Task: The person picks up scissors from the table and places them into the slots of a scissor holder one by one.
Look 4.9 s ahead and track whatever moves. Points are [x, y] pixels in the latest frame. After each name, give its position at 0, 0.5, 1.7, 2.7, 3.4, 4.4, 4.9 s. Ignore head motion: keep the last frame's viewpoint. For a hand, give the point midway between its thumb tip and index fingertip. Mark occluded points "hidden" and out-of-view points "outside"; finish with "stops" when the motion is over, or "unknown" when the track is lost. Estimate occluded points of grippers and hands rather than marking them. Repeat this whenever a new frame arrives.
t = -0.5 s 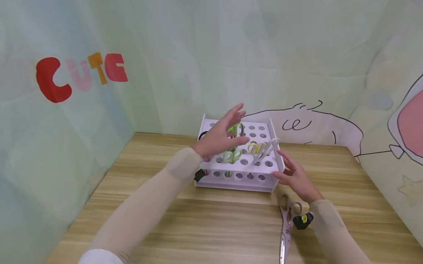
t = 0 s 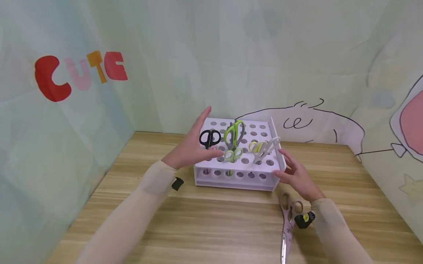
large pink scissors: [288, 225] [288, 225] [288, 225] [288, 223] [292, 221] [302, 206] [310, 174]
left hand: [210, 129] [195, 143] [197, 147] stops
right hand: [267, 158] [266, 159] [277, 171] [283, 209] [280, 206] [290, 183] [300, 154]

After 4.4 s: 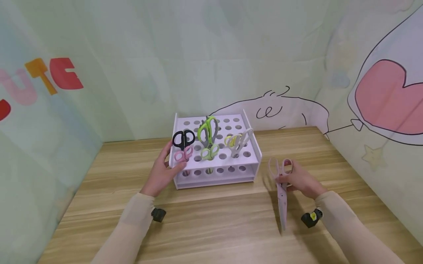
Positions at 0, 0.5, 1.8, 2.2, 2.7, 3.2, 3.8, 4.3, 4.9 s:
large pink scissors: [282, 192] [285, 161] [267, 109] [260, 109] [249, 115] [240, 122] [234, 131] stops
right hand: [269, 172] [275, 142] [266, 95] [258, 98] [247, 104] [237, 111] [230, 119] [227, 122] [227, 120]

